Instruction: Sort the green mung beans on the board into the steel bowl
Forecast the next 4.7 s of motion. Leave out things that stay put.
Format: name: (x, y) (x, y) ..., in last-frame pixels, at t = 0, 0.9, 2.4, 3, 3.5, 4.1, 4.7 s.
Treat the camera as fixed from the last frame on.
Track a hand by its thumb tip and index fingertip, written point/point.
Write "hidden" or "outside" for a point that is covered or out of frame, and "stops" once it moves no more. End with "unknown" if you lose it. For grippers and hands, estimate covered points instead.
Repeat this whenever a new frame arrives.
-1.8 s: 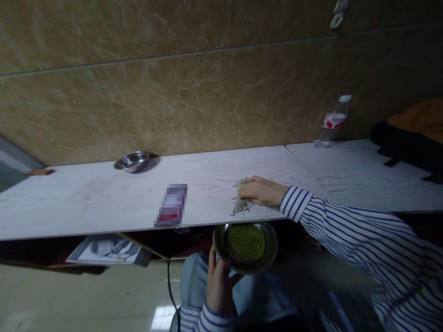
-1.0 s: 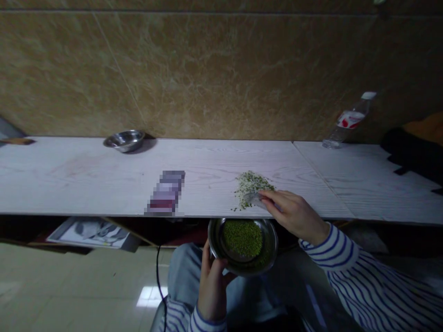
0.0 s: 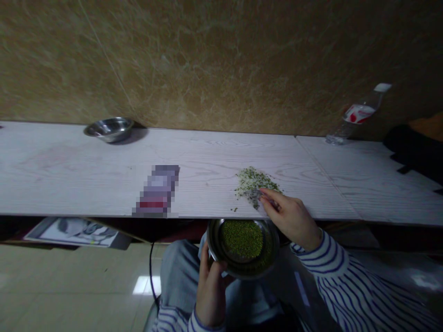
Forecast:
steel bowl of mung beans: (243, 247) (240, 248) (234, 248) (248, 245) (268, 243) (268, 242) (277, 247)
small clear plastic scraper: (255, 194) (245, 203) (236, 207) (271, 180) (291, 172) (288, 175) (286, 177)
left hand: (222, 258)/(210, 235) (219, 258)/(205, 235) (214, 260)/(204, 235) (230, 254)/(217, 231) (251, 249)/(236, 229) (249, 245)/(238, 224) (258, 256)/(242, 231)
right hand: (264, 200)/(257, 190) (256, 206)/(246, 198) (249, 210)/(238, 205) (283, 185)/(275, 177) (302, 180)/(300, 167) (295, 179)/(292, 169) (296, 180)/(292, 170)

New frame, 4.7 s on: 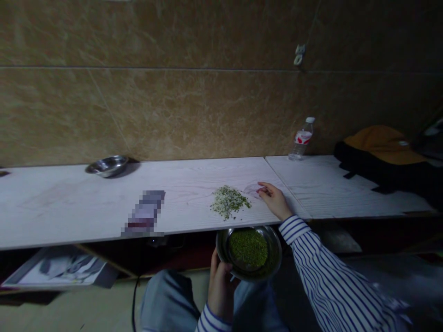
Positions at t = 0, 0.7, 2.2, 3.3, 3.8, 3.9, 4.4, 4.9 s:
steel bowl of mung beans: (248, 252) (239, 248) (241, 254) (242, 253) (242, 253) (242, 253) stops
small clear plastic scraper: (253, 190) (252, 189) (251, 202) (256, 211) (253, 214) (253, 213) (247, 210) (245, 212)
left hand: (230, 260)/(220, 242) (220, 252)/(213, 238) (223, 262)/(217, 241) (224, 261)/(216, 241) (224, 261)/(214, 242) (223, 261)/(214, 242) (222, 261)/(211, 242) (220, 261)/(209, 241)
right hand: (259, 191)/(257, 183) (258, 190)/(254, 184) (259, 205)/(254, 198) (266, 216)/(260, 208) (264, 218)/(257, 210) (263, 217)/(256, 209) (258, 215)/(251, 208) (258, 215)/(250, 209)

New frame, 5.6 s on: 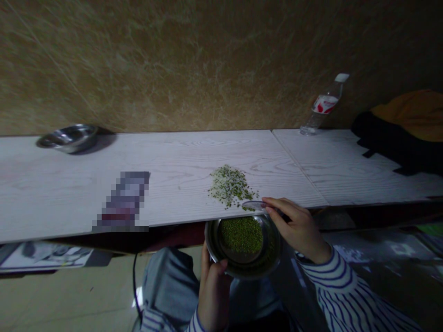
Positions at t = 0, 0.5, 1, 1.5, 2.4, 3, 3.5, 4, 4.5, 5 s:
small clear plastic scraper: (254, 206) (254, 206) (252, 206) (250, 199) (243, 201) (241, 205) (238, 210) (236, 204) (235, 213) (232, 193)
left hand: (222, 256)/(211, 231) (224, 256)/(210, 230) (223, 257)/(210, 230) (222, 256)/(209, 230) (221, 255)/(211, 228) (220, 257)/(209, 228) (220, 257)/(209, 229) (220, 256)/(208, 228) (214, 256)/(200, 230) (214, 257)/(203, 231)
right hand: (269, 209)/(259, 200) (270, 209)/(261, 200) (268, 209)/(259, 200) (263, 205)/(254, 196) (258, 204)/(248, 196) (255, 206)/(245, 200) (254, 211)/(244, 204) (251, 206)/(241, 198) (252, 214)/(241, 207) (245, 195)/(235, 189)

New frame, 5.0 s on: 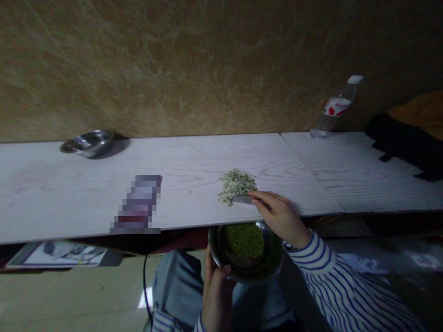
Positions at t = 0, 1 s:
small clear plastic scraper: (242, 198) (258, 196)
right hand: (256, 200)/(246, 193) (269, 198)/(261, 193)

